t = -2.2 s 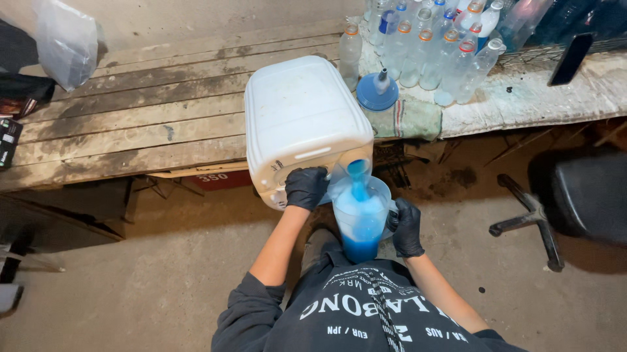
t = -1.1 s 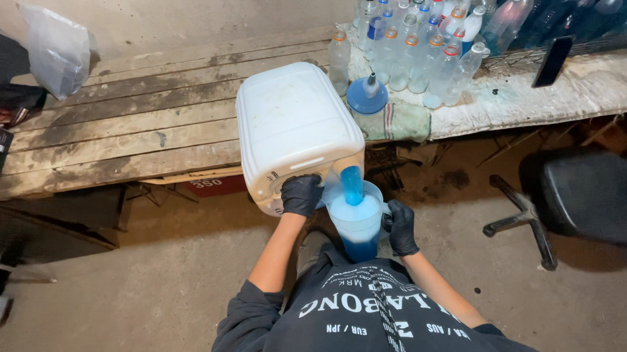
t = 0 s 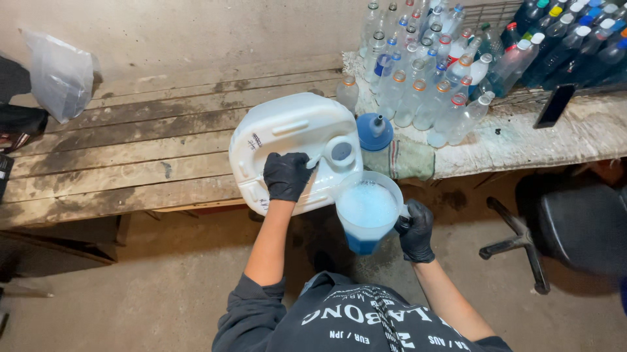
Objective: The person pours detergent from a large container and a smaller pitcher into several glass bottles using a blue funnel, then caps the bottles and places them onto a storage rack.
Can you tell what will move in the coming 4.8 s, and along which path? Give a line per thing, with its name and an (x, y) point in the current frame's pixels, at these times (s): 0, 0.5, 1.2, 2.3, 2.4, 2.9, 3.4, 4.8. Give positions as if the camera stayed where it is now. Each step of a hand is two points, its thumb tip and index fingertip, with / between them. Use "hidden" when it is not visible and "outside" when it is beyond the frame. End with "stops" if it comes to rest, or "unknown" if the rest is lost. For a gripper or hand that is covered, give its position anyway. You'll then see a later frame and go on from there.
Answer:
large white plastic jerrycan: (295, 152) (282, 111) (280, 96) (275, 88) stops
translucent plastic pitcher: (368, 210) (354, 163) (348, 120) (453, 98) (456, 101) (441, 116) (431, 124) (437, 117)
left hand: (314, 167)/(309, 160) (296, 108)/(287, 100) (290, 72)/(278, 64) (397, 118)/(397, 106) (397, 120)/(400, 107) (409, 120)/(397, 110) (397, 128)/(388, 116) (357, 141)/(350, 136)
right hand: (403, 202)/(405, 220) (387, 173)/(395, 170) (398, 142)/(391, 148) (463, 135)/(455, 144) (462, 135)/(455, 143) (438, 157)/(436, 147) (415, 166)/(411, 151) (430, 134)/(432, 123)

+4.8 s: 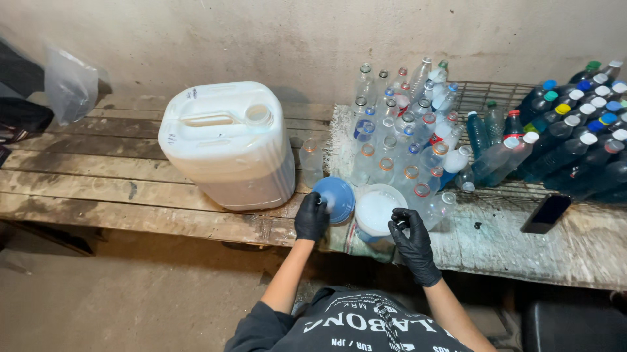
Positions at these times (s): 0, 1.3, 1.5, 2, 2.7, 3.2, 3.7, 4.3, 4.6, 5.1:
blue plastic funnel: (333, 199) (371, 177) (373, 177) (370, 163) (351, 169) (337, 176) (337, 178) (335, 178) (332, 178) (316, 169)
glass bottle with orange neck ring: (312, 162) hidden hidden (332, 191) (332, 209) (328, 214) (330, 220) (332, 219) (331, 218) (324, 210)
left hand: (326, 201)/(320, 195) (324, 160)/(315, 139) (320, 154)/(311, 143) (336, 180)/(325, 153) (345, 200)/(335, 175) (339, 199)/(311, 166) (335, 205)/(314, 179) (334, 206)/(312, 179) (332, 204)/(309, 179) (315, 198)/(296, 178)
right hand: (390, 218)/(396, 207) (375, 207)/(381, 199) (377, 208)/(383, 200) (373, 195)/(382, 184) (362, 198)/(367, 185) (359, 202)/(356, 182) (378, 208)/(389, 185) (387, 228)/(402, 222) (378, 227)/(385, 224) (397, 235)/(394, 239)

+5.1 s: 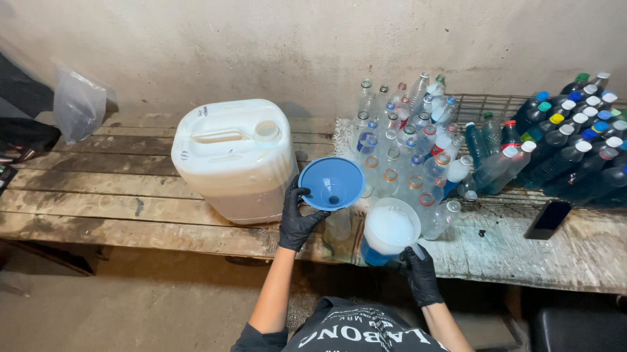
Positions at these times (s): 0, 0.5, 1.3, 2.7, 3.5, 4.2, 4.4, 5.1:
translucent plastic pitcher: (390, 231) (406, 230) (404, 228) (410, 231) (411, 233) (404, 234) stops
blue plastic funnel: (331, 184) (347, 190) stops
left hand: (328, 212)/(309, 193) (343, 217)/(325, 192) (344, 220)/(327, 197) (340, 219)/(326, 201) (339, 214)/(325, 198) stops
right hand: (407, 247)/(405, 251) (445, 234)/(443, 248) (425, 203)/(438, 201) (425, 199)/(442, 205) (424, 196)/(449, 206) (420, 195)/(441, 204) (419, 195)/(441, 206) (423, 195)/(437, 196)

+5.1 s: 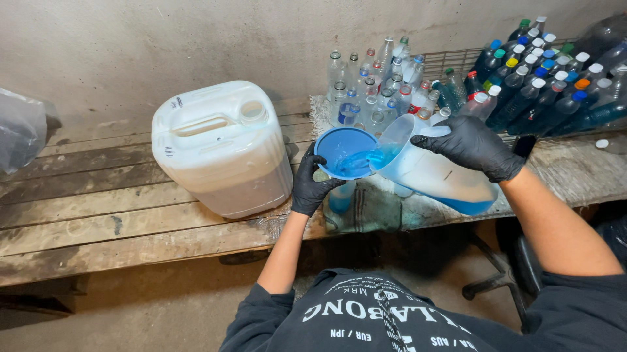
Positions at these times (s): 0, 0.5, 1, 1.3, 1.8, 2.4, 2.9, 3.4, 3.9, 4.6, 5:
translucent plastic pitcher: (434, 164) (435, 166) (426, 170) (417, 171) (393, 187) (374, 183) (381, 193) stops
blue plastic funnel: (346, 154) (346, 154) (345, 154) (343, 155) (336, 156) (335, 157) (337, 159) (349, 160) (397, 156) (386, 179) (386, 183)
glass bottle with orange neck ring: (340, 196) (340, 196) (340, 197) (340, 197) (338, 196) (337, 194) (339, 196) (341, 197) (342, 191) (338, 190) (330, 152)
left hand: (347, 178)/(326, 162) (347, 177)/(326, 162) (346, 178)/(325, 163) (342, 180)/(321, 163) (335, 181)/(314, 166) (336, 181)/(313, 168) (336, 184)/(314, 169) (340, 185)/(315, 156) (353, 194)/(339, 165) (350, 194)/(334, 167) (345, 155)/(321, 121)
right hand: (425, 140)/(436, 140) (422, 142)/(433, 137) (423, 137)/(435, 144) (444, 150)/(450, 167) (426, 186)/(419, 197) (387, 211)/(386, 194) (401, 208)/(403, 198) (363, 186)/(364, 174) (405, 187)/(410, 180) (396, 206)/(401, 185) (416, 193)/(426, 172)

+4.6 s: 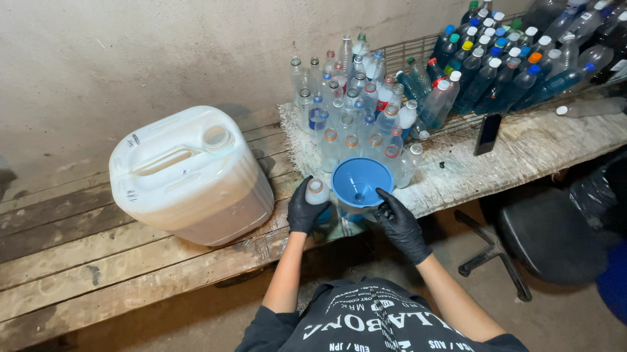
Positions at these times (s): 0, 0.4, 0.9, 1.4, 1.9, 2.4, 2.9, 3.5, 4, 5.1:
glass bottle with orange neck ring: (318, 198) (302, 165) (330, 80) (364, 40) (427, 70) (429, 114) (431, 118) (414, 138) stops
left hand: (330, 200)/(310, 176) (318, 166)/(288, 135) (345, 81)/(310, 49) (375, 47)/(352, 15) (439, 83)/(423, 45) (429, 130)/(427, 96) (395, 137)/(403, 113) (397, 135)/(398, 120) (394, 136)/(398, 122) (389, 123)/(390, 109)
right hand: (376, 208)/(378, 186) (394, 191)/(400, 169) (409, 106)/(410, 94) (411, 65)/(406, 56) (434, 63)/(432, 36) (434, 107)/(429, 89) (433, 117)/(429, 99) (412, 137)/(406, 122) (411, 139)/(405, 123) (429, 126)/(431, 102)

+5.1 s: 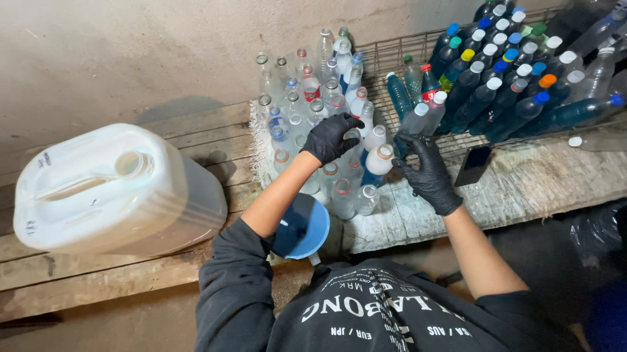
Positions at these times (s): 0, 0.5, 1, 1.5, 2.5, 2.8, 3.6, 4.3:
tall clear plastic bottle: (324, 50) (324, 50) (324, 50) (324, 50) (328, 52) (326, 58) (314, 37) (250, 133)
left hand: (359, 141)/(362, 125) (321, 171)/(322, 161) (311, 180)/(312, 172) (331, 103)/(330, 92) (331, 44)/(329, 29) (323, 48)/(323, 46) (306, 12)/(305, 4) (216, 140)/(210, 136)
right hand: (393, 159)/(398, 132) (375, 199)/(379, 182) (352, 228)/(355, 212) (345, 192)/(347, 176) (369, 132)/(367, 110) (377, 136)/(376, 113) (378, 175)/(382, 150) (321, 255)/(323, 219)

